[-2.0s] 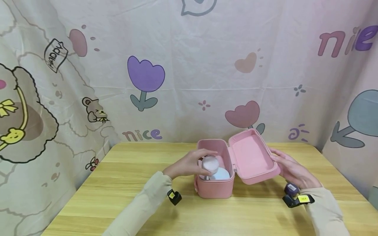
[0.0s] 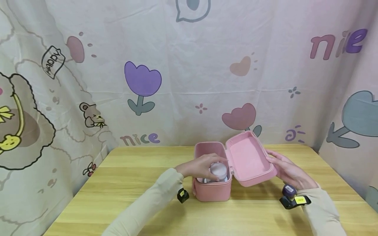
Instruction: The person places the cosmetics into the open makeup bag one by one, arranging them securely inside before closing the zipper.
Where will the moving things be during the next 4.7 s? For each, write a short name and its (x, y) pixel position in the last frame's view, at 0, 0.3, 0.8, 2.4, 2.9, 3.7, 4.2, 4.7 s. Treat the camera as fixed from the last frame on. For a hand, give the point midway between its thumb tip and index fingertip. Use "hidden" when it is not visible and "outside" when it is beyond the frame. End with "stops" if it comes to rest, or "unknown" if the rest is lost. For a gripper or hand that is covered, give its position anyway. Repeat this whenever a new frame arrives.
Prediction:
small round jar with pale pink lid: (219, 171) (218, 171) (207, 175) stops
pink makeup bag: (213, 176) (213, 176) (213, 176) (213, 176) (209, 176) (200, 176) stops
left hand: (220, 173) (220, 173) (216, 159) (192, 164) (188, 165) (179, 164) stops

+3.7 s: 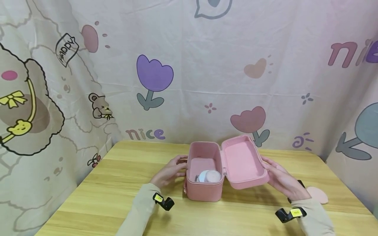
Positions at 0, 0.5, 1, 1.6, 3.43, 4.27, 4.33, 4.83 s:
right hand: (258, 162) (258, 161) (258, 160) (294, 147) (314, 188) (314, 190) (314, 190) (320, 187)

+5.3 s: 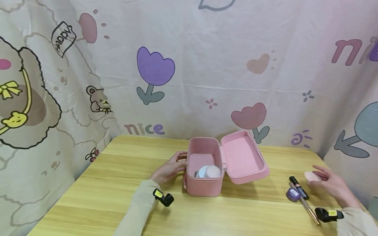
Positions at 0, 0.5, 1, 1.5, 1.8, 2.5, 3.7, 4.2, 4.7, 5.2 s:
peach powder puff: (313, 178) (306, 165) (294, 161) (288, 160) (285, 160) (263, 161) (244, 150) (241, 145) (238, 139) (231, 136)
right hand: (311, 174) (303, 161) (289, 158) (283, 157) (279, 157) (258, 158) (236, 147) (234, 143) (231, 137) (223, 132)

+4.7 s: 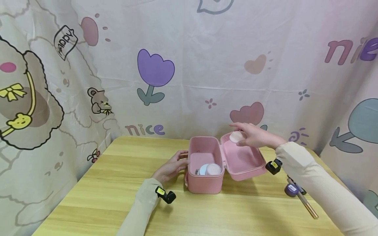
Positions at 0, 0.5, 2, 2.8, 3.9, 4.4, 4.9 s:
peach powder puff: (237, 137) (230, 133) (210, 142) (208, 148) (208, 162) stops
right hand: (230, 135) (223, 131) (205, 141) (202, 148) (202, 150) (207, 142) (232, 129)

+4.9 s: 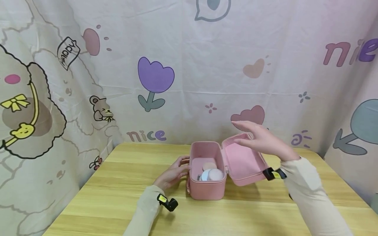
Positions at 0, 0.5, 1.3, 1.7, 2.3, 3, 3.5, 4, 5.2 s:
small purple jar: hidden (296, 194) (296, 194) (296, 194) (296, 194) (296, 194) (296, 194) (297, 190) (298, 178)
right hand: (232, 133) (283, 138) (293, 165) (297, 176) (299, 185) (293, 191) (292, 192) (291, 188) (293, 176)

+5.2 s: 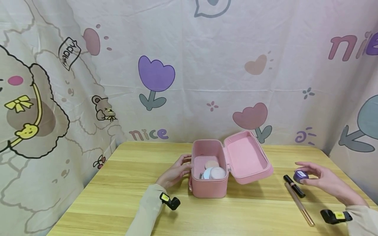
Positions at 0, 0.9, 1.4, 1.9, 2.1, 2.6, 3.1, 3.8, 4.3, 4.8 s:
small purple jar: (301, 176) (298, 169) (292, 166) (288, 164) (286, 164) (275, 161) (271, 160) (259, 152) (257, 150) (253, 150)
right hand: (297, 174) (293, 164) (288, 163) (284, 161) (280, 162) (270, 159) (265, 159) (253, 152) (251, 150) (246, 149)

